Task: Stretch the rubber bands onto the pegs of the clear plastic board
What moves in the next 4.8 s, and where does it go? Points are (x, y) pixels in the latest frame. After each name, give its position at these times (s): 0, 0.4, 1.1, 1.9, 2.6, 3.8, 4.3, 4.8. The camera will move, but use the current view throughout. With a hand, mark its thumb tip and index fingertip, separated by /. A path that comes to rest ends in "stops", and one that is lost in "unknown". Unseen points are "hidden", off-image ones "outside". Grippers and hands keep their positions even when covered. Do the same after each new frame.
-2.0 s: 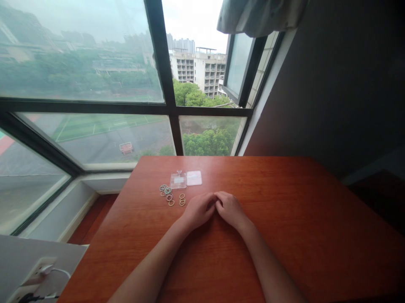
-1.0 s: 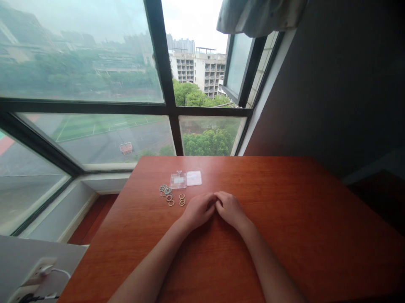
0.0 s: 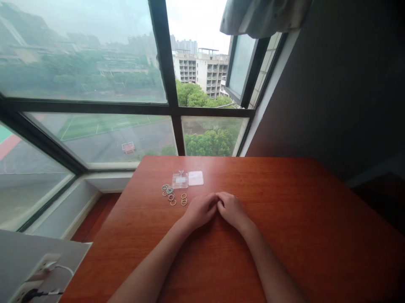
clear plastic peg board box with hinged lid: (187, 179) (187, 179) (190, 179) (204, 180) (214, 189) stops
pile of colored rubber bands: (172, 195) (172, 195) (172, 195) (172, 195) (172, 195) (197, 210) (200, 210) (202, 211)
left hand: (215, 206)/(219, 203) (214, 206)/(219, 204) (187, 185)/(187, 178) (202, 194)/(207, 185) (205, 198)/(213, 190) (196, 211)/(196, 208) (184, 212)/(184, 200) (194, 212)/(194, 211)
right hand: (220, 201)/(215, 203) (220, 201)/(214, 202) (220, 201)/(213, 201) (224, 193)/(220, 187) (223, 196)/(222, 195) (225, 193)/(222, 187) (218, 197)/(216, 197) (209, 211)/(208, 210)

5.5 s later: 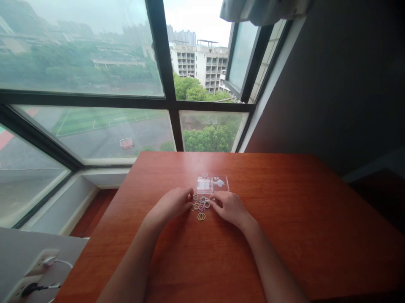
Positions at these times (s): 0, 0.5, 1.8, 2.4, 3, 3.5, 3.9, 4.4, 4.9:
left hand: (189, 204)/(191, 203) (198, 208)/(198, 210) (199, 195)/(199, 196) (197, 195)/(195, 195) (202, 207)/(202, 209) (203, 204)/(203, 205) (200, 200)/(199, 203) (201, 198)/(199, 204) (207, 199)/(208, 199)
right hand: (212, 203)/(211, 203) (218, 203)/(214, 202) (212, 201)/(208, 200) (218, 197)/(216, 196) (215, 207)/(213, 206) (214, 202)/(210, 200) (217, 199)/(215, 199) (215, 202)/(214, 203) (214, 198)/(214, 199)

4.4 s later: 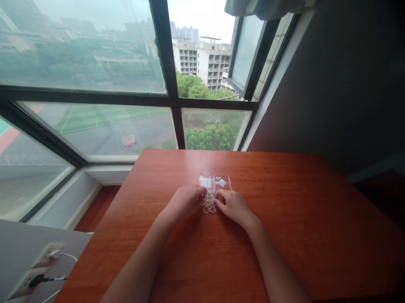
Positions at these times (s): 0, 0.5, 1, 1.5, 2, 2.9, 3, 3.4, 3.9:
small rubber band: hidden hidden hidden hidden (214, 200) (214, 189) (214, 189) (214, 189) (202, 181)
left hand: (203, 196)/(201, 202) (209, 197)/(210, 197) (197, 178)/(198, 178) (198, 177)/(198, 177) (198, 179)/(200, 178) (210, 192)/(212, 193) (210, 192)/(212, 193) (209, 192)/(211, 192) (201, 183)/(202, 184)
right hand: (217, 200)/(216, 202) (216, 196)/(215, 197) (216, 195)/(215, 196) (215, 199)/(214, 199) (215, 202)/(215, 202) (217, 192)/(218, 193) stops

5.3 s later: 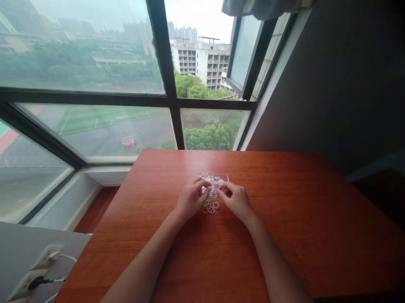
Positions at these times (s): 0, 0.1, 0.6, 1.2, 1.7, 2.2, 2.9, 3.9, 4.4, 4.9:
small rubber band: (215, 189) (214, 190) (199, 179) hidden hidden hidden hidden hidden hidden hidden
small rubber band: hidden hidden hidden hidden (216, 201) (217, 187) (215, 189) hidden hidden hidden
left hand: (209, 189)/(210, 189) (212, 194)/(214, 193) (198, 180)/(199, 182) (198, 179)/(199, 178) (198, 179)/(198, 178) (208, 185)/(208, 188) (212, 192)/(211, 194) (198, 178)/(199, 178) stops
right hand: (219, 191)/(219, 193) (218, 191)/(219, 193) (218, 193)/(218, 194) (219, 198)/(217, 199) (219, 204)/(217, 206) (220, 190)/(219, 191) (219, 191)/(219, 192) (220, 199)/(218, 200) (219, 203)/(218, 204) (219, 204)/(218, 205)

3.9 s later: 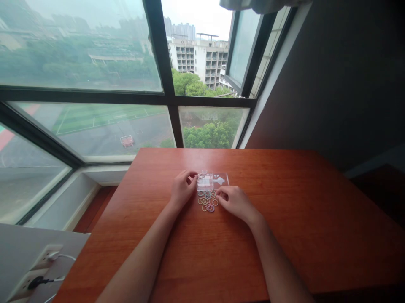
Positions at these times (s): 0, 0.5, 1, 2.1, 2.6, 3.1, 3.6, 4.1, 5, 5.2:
small rubber band: hidden hidden (216, 199) (214, 187) (215, 187) (199, 177) hidden hidden hidden hidden
left hand: (197, 177)/(198, 176) (197, 177)/(198, 177) (197, 178)/(199, 177) (216, 189)/(214, 191) (214, 189)/(213, 192) (198, 177)/(196, 179) (199, 176)/(198, 175) (197, 177)/(199, 176) (197, 178)/(200, 176) (199, 180)/(201, 178)
right hand: (219, 197)/(218, 198) (218, 201)/(218, 203) (219, 202)/(217, 203) (218, 189)/(217, 191) (219, 188)/(217, 190) (218, 189)/(216, 190) (218, 190)/(216, 191) (213, 204)/(213, 205) (214, 200)/(212, 201) (217, 195)/(215, 196)

